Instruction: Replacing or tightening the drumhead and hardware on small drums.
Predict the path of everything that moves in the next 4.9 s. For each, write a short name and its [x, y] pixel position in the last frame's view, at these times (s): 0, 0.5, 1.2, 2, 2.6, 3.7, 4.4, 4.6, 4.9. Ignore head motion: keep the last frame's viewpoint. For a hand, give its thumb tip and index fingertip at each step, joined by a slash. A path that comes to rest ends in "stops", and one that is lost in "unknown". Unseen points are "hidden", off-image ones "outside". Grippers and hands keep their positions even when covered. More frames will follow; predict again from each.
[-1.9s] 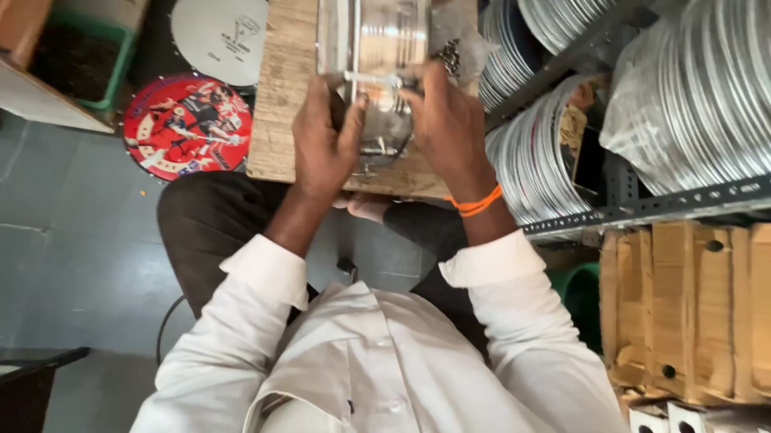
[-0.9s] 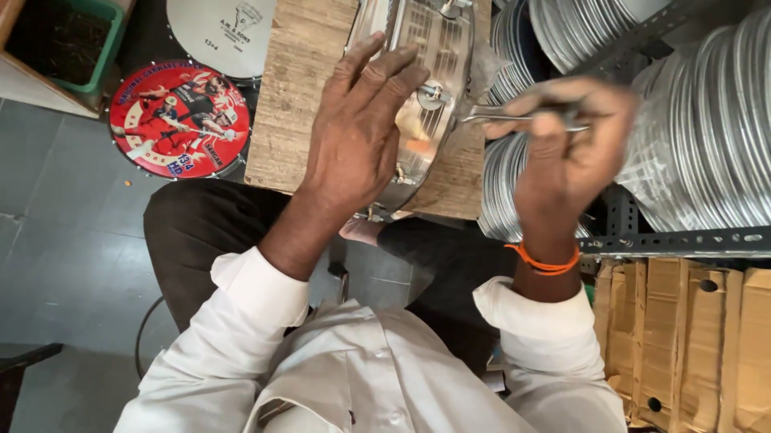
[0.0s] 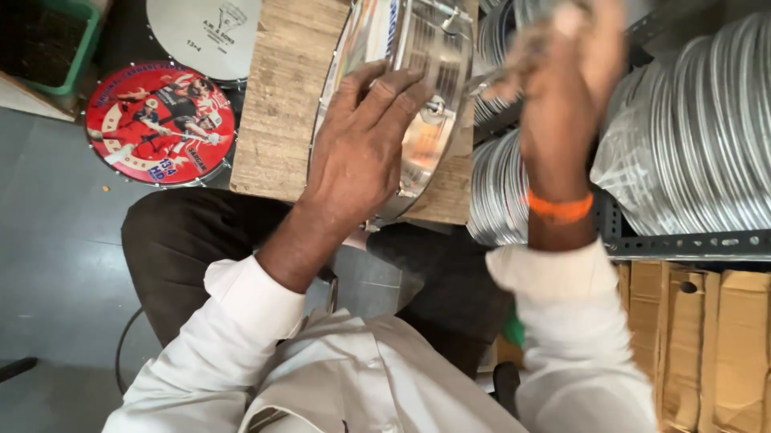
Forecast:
chrome drum with colorful lion drumhead: [393, 99] [396, 100] [397, 100] [387, 95] [382, 94] [390, 91] [391, 81] stops
steel open-end wrench: [524, 54] [442, 157] [489, 151] [511, 123] [467, 53] [466, 45] [455, 13] outside [496, 123]
left hand: [391, 125]/[424, 81] [416, 136]/[436, 94] [408, 141]/[438, 101] [389, 120]/[417, 82] [395, 124]/[421, 84] [383, 115]/[416, 74] [366, 140]/[344, 121] [352, 116]/[332, 102] [372, 100]/[352, 85]
right hand: [567, 20]/[560, 5] [431, 181]/[437, 182] [507, 170]/[517, 151] [525, 133]/[537, 110] outside/[465, 10] outside outside outside [504, 128]/[520, 116]

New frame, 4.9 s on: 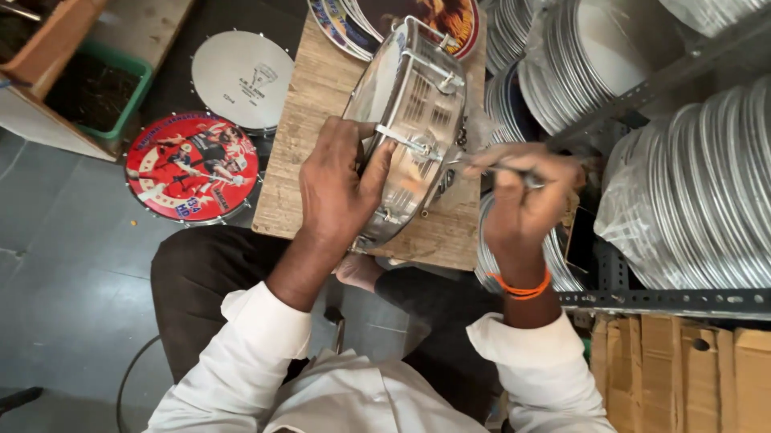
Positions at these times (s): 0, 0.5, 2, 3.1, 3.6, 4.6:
chrome drum with colorful lion drumhead: [401, 130] [391, 130] [411, 140] [397, 164] [385, 160] [392, 133]
steel open-end wrench: [496, 167] [459, 182] [535, 157] [448, 232] [437, 258] hidden
left hand: [389, 144]/[373, 132] [394, 146]/[375, 137] [414, 151]/[397, 142] [394, 228]/[386, 207] [389, 223]/[375, 207] [339, 190]/[329, 187]
right hand: [504, 171]/[518, 161] [459, 190]/[465, 191] [551, 142]/[558, 133] [461, 224]/[465, 219] [439, 237]/[439, 237] [452, 205]/[455, 210]

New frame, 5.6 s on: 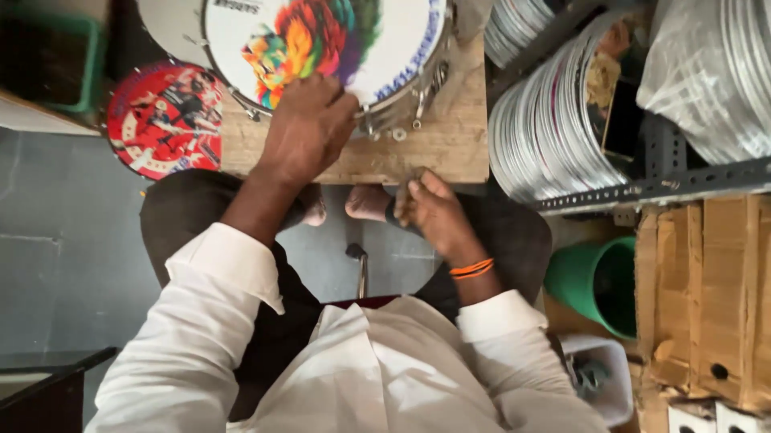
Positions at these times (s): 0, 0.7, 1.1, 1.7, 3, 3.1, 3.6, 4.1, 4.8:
chrome drum with colorful lion drumhead: [328, 30] [306, 40] [299, 38] [286, 38] [304, 30] [300, 24] [307, 22] stops
steel open-end wrench: [407, 192] [375, 150] [359, 143] [398, 126] [437, 64] [465, 57] [442, 102] [398, 110] [424, 109]
left hand: [354, 119]/[349, 107] [356, 102]/[344, 91] [356, 112]/[344, 103] [344, 106]/[340, 95] [371, 66]/[364, 47] [379, 69]/[377, 39] [385, 47]/[380, 38] stops
right hand: [404, 187]/[398, 185] [367, 159]/[364, 158] [347, 149]/[343, 140] [400, 131]/[402, 148] [456, 38]/[458, 23] [469, 40]/[473, 24] [440, 103]/[450, 96] [399, 123]/[400, 110] [423, 118]/[426, 109]

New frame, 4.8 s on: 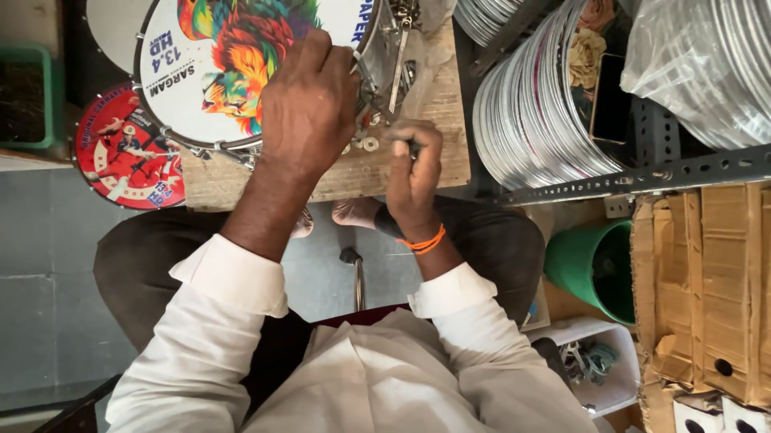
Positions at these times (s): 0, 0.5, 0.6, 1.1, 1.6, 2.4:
steel open-end wrench: [400, 135] [402, 83] [400, 82] [405, 125] [399, 80] [411, 61]
right hand: [400, 144]/[402, 135] [425, 50]/[415, 41] [429, 48]/[417, 40] [417, 131]/[417, 125] [437, 44]/[422, 39] [420, 32]/[413, 30]

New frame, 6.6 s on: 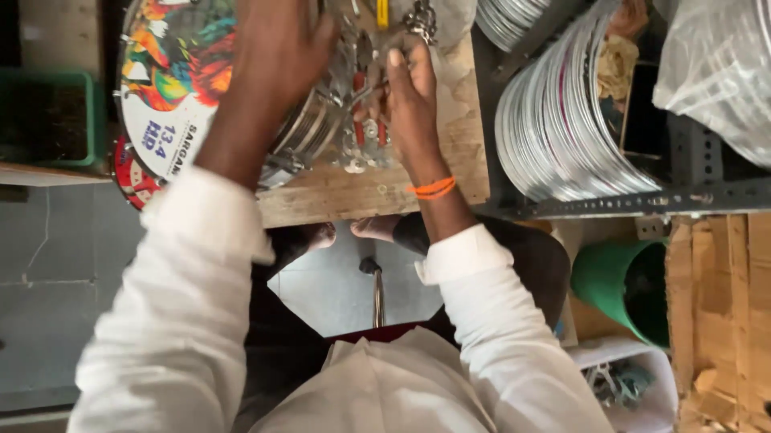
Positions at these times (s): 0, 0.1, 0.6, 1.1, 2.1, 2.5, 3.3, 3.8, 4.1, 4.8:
chrome drum with colorful lion drumhead: hidden [231, 82] [209, 90] [225, 111] [156, 119] [149, 120] [114, 126] [137, 120] [128, 119] [129, 112]
steel open-end wrench: [373, 84] [374, 86] [357, 90] [329, 45] [260, 32] [214, 107] outside [305, 21] [241, 130] [278, 172]
right hand: [394, 50]/[385, 43] [396, 54]/[387, 47] [372, 56]/[366, 51] outside outside [190, 123]/[221, 85] outside outside [248, 143]/[247, 144] [296, 168]/[276, 142]

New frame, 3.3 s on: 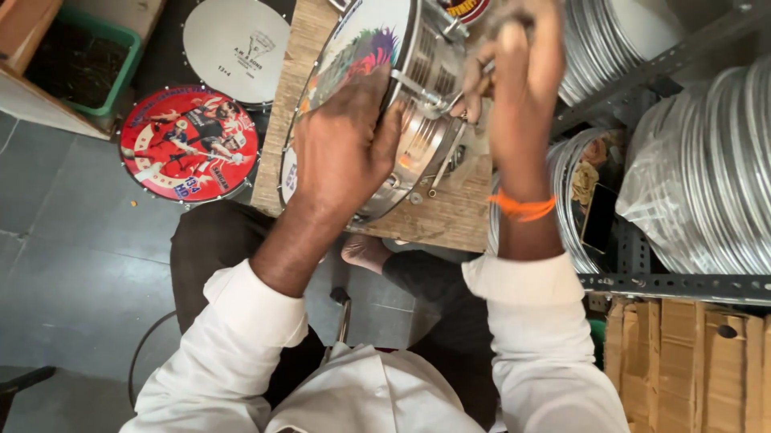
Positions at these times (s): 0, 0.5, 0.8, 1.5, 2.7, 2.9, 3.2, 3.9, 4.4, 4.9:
chrome drum with colorful lion drumhead: [373, 106] [372, 106] [377, 105] [374, 101] [384, 108] [391, 113] [392, 112] [394, 111] [400, 113] [402, 113]
steel open-end wrench: [482, 66] [519, 95] [457, 132] [445, 163] [516, 106] [497, 122] [477, 138] [493, 130] [489, 75] [482, 137]
left hand: [394, 104]/[381, 63] [394, 102]/[381, 64] [397, 101]/[383, 63] [386, 93]/[370, 54] [376, 105]/[361, 57] [395, 119]/[382, 64] [394, 122]/[382, 76] [392, 125]/[380, 79] [399, 131]/[391, 87] [398, 130]/[390, 83]
right hand: [506, 28]/[503, 14] [546, 77]/[538, 72] [454, 140]/[458, 140] [457, 163]/[456, 145] [556, 100]/[551, 94] [513, 134]/[521, 120] [482, 146]/[489, 141] [537, 164]/[518, 149] [513, 45]/[502, 39] [481, 145]/[486, 146]

